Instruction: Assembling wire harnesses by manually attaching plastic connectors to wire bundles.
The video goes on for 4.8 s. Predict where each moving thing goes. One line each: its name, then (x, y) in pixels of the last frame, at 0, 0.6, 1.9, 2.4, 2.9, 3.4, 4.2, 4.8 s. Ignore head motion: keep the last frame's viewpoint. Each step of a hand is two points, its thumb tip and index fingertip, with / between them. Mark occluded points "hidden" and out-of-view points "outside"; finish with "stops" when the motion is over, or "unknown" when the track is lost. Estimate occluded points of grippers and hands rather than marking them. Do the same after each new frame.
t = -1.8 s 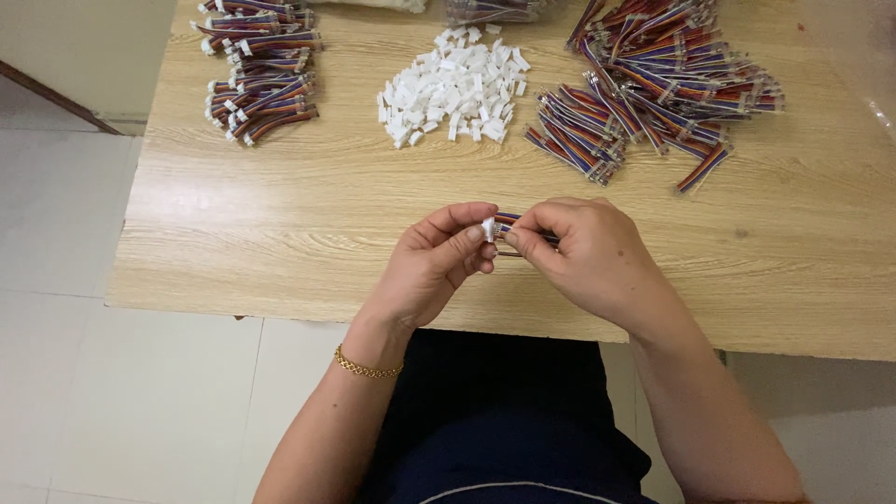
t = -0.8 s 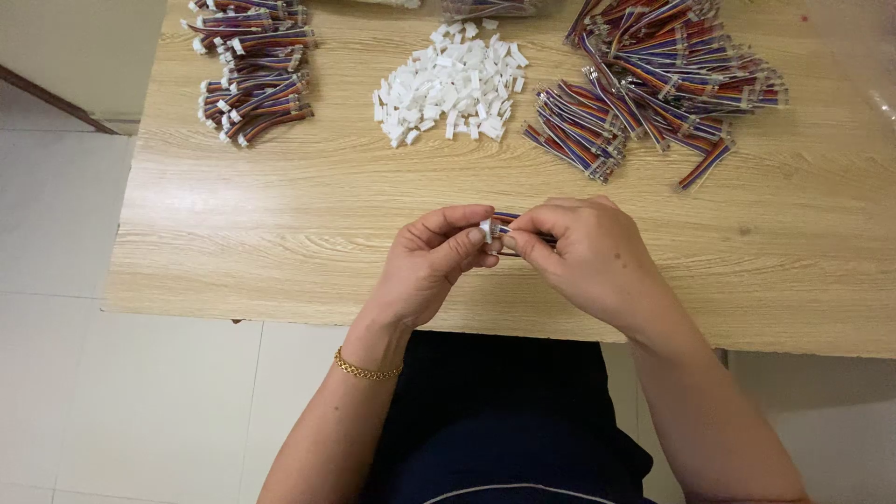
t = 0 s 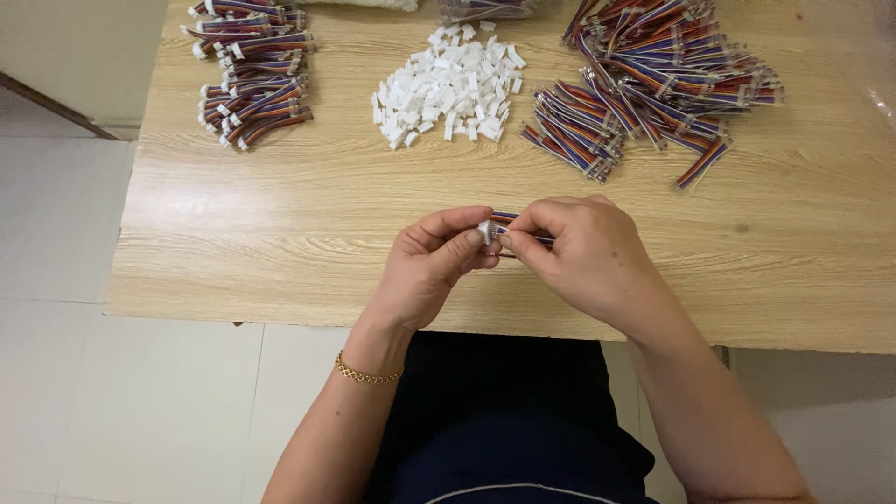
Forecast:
left hand: (480, 235)/(486, 213) (483, 231)/(488, 210) (485, 235)/(491, 214) (487, 235)/(491, 213) (488, 236)/(495, 213) (488, 236)/(494, 216) (486, 239)/(493, 219) (500, 237)/(498, 212)

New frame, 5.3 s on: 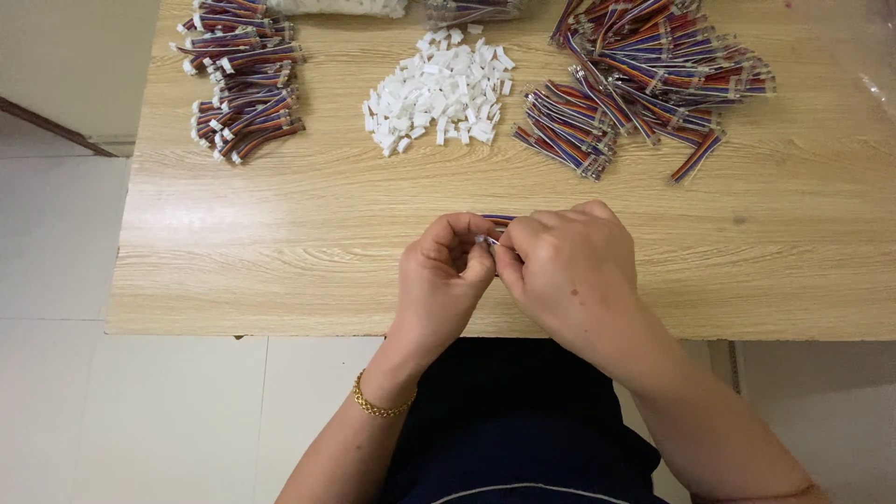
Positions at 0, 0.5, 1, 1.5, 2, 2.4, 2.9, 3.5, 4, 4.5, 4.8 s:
white plastic connector: (480, 239) (488, 241) (487, 236) (487, 234) (488, 237) (481, 247) (471, 236) (494, 180) (480, 180) (460, 176) (458, 180)
multicolored ribbon wire bundle: (496, 244) (516, 243) (503, 237) (503, 236) (503, 240) (498, 257) (490, 245) (511, 182) (496, 181) (473, 179) (473, 179)
left hand: (484, 248)/(494, 225) (483, 241)/(500, 216) (482, 240)/(489, 220) (485, 238)/(489, 219) (486, 241)/(490, 221) (480, 256)/(484, 231) (471, 243)/(478, 225) (492, 187)/(497, 175) (479, 183)/(484, 173) (457, 182)/(463, 169) (459, 186)/(463, 172)
right hand: (505, 246)/(520, 257) (515, 241)/(524, 248) (515, 236)/(522, 248) (513, 236)/(527, 249) (514, 243)/(532, 254) (512, 271)/(520, 273) (504, 252)/(510, 259) (528, 175)/(531, 189) (505, 175)/(514, 181) (482, 172)/(481, 177) (479, 170)/(477, 177)

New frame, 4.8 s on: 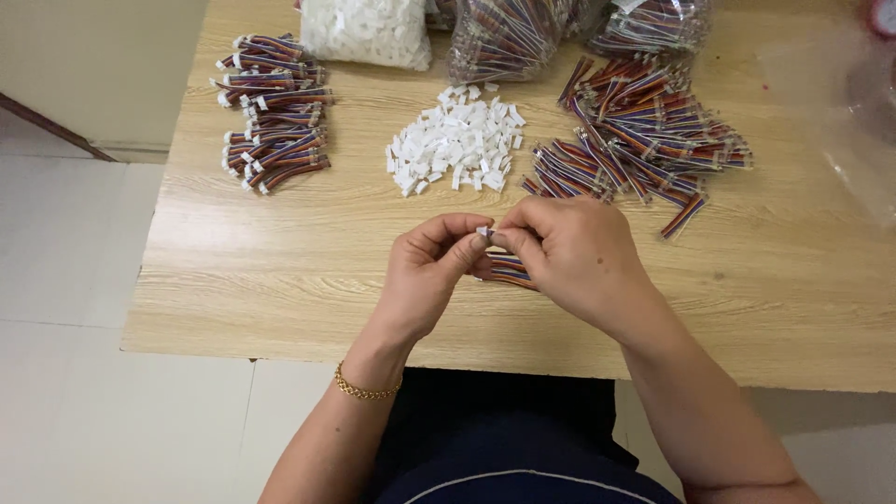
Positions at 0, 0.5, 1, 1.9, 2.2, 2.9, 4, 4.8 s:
white plastic connector: (482, 231) (493, 230) (489, 237) (497, 242) (496, 236) (494, 238) (497, 240) (501, 241)
multicolored ribbon wire bundle: (497, 234) (508, 234) (506, 240) (512, 244) stops
left hand: (483, 237)/(486, 224) (490, 235)/(493, 222) (490, 241)/(492, 229) (496, 249)/(497, 235) (496, 244)/(496, 230) (496, 244)/(495, 229) (496, 245)/(501, 240) (502, 247)/(505, 241)
right hand: (506, 229)/(504, 234) (512, 233)/(522, 243) (512, 239)/(520, 251) (521, 239)/(536, 253) (524, 243)/(530, 255) (527, 246)/(522, 255) stops

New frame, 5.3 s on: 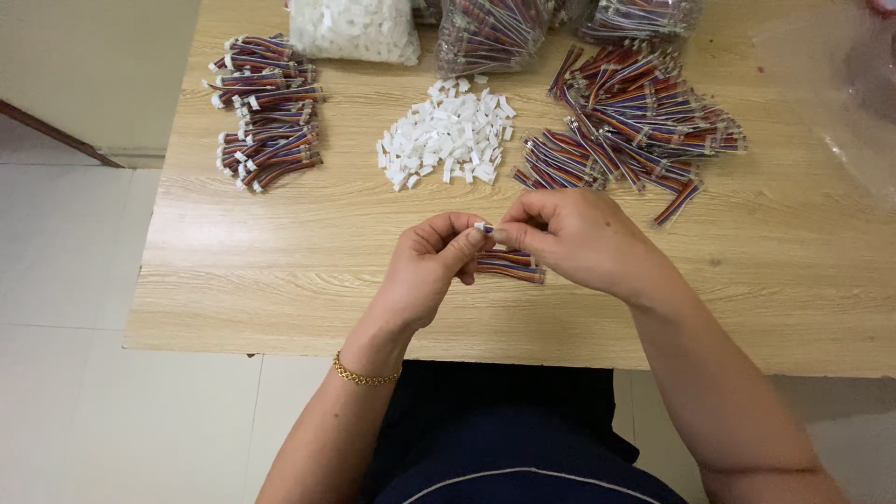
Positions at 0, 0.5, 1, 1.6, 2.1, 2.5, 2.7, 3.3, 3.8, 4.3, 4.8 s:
white plastic connector: (480, 227) (484, 227) (484, 229) (484, 225) (486, 209) (459, 202) (446, 196) (440, 188) (452, 195) (474, 208) (474, 226)
multicolored ribbon wire bundle: (493, 231) (499, 230) (498, 232) (497, 226) (515, 217) (497, 216) (495, 214) (494, 210) (503, 212) (509, 219) (509, 232)
left hand: (480, 231)/(485, 228) (482, 233)/(488, 229) (483, 235)/(487, 229) (482, 229)/(486, 224) (476, 231)/(484, 228) (472, 223)/(474, 228) (464, 220)/(465, 223) (492, 219)/(489, 228) (461, 217)/(464, 218) (473, 231)/(477, 229) (460, 219)/(464, 207)
right hand: (502, 232)/(502, 237) (509, 239)/(511, 249) (508, 235)/(511, 249) (506, 229)/(508, 239) (516, 221)/(514, 229) (507, 225)/(499, 219) (518, 232)/(509, 205) (519, 228)/(507, 191) (518, 214)/(516, 190) (502, 228)/(497, 229) (496, 238)/(498, 247)

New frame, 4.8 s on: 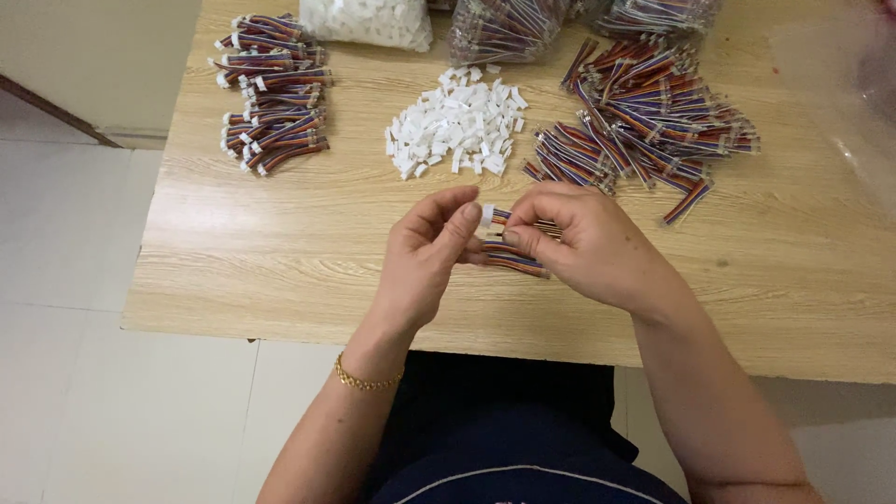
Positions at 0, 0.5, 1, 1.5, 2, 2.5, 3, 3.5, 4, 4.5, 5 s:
multicolored ribbon wire bundle: (524, 223) (508, 221) (511, 226) (511, 225) (520, 223) (518, 222) (510, 219) (512, 218) (542, 233) (539, 247) (543, 252)
multicolored ribbon wire bundle: (686, 203) (686, 203) (686, 203) (686, 203) (686, 203) (686, 203) (686, 203) (686, 203) (686, 203) (695, 203) (711, 204)
left hand: (473, 209)/(476, 197) (471, 218)/(483, 204) (479, 223)/(488, 212) (479, 225)/(487, 212) (480, 226)/(486, 214) (490, 222)/(492, 211) (485, 221)/(488, 210) (489, 221)/(491, 211) (490, 237)/(494, 228) (500, 272)/(499, 236) (519, 284)/(524, 249)
right hand: (510, 229)/(511, 238) (508, 247)/(517, 257) (512, 236)/(525, 248) (511, 234)/(526, 245) (508, 232)/(522, 239) (515, 230)/(523, 238) (508, 225)/(515, 234) (508, 226)/(514, 232) (644, 221)/(653, 208) (684, 215)/(693, 234) (710, 216)/(707, 225)

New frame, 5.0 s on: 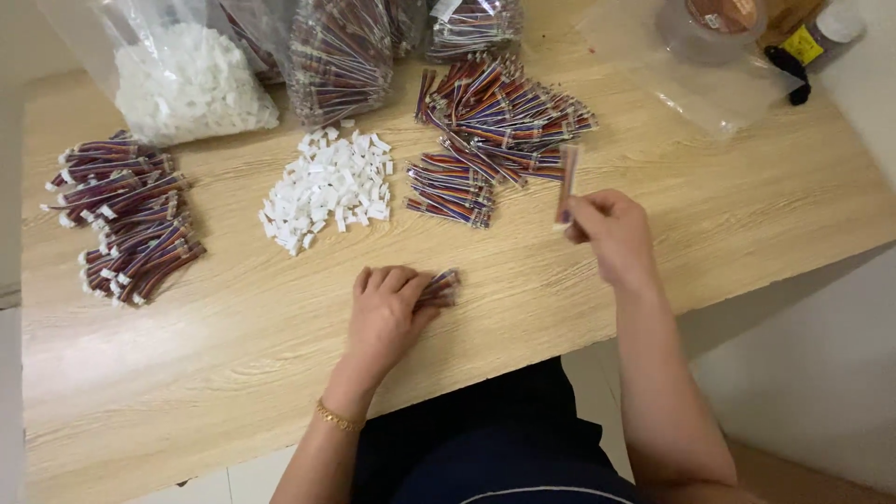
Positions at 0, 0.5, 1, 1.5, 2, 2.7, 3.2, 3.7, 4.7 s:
multicolored ribbon wire bundle: (438, 284) (399, 325) stops
multicolored ribbon wire bundle: (567, 188) (399, 280) (403, 301) (406, 282) (412, 282) (416, 289) (423, 279) (425, 293) (414, 295)
left hand: (437, 315)/(430, 281) (400, 264)/(405, 271) (370, 266)/(422, 277) (415, 295)/(416, 289) (418, 288)/(422, 290) (404, 296)/(411, 296) (399, 297)/(406, 299) (410, 303)/(417, 307) (407, 302)/(414, 301)
right hand: (569, 200)/(572, 207) (432, 272)/(430, 277) (417, 256)/(416, 253) (406, 260)/(409, 254) (420, 259)/(423, 252) (422, 279)/(425, 276) (439, 260)/(439, 260) (436, 285)/(438, 291) (416, 287)/(423, 304)

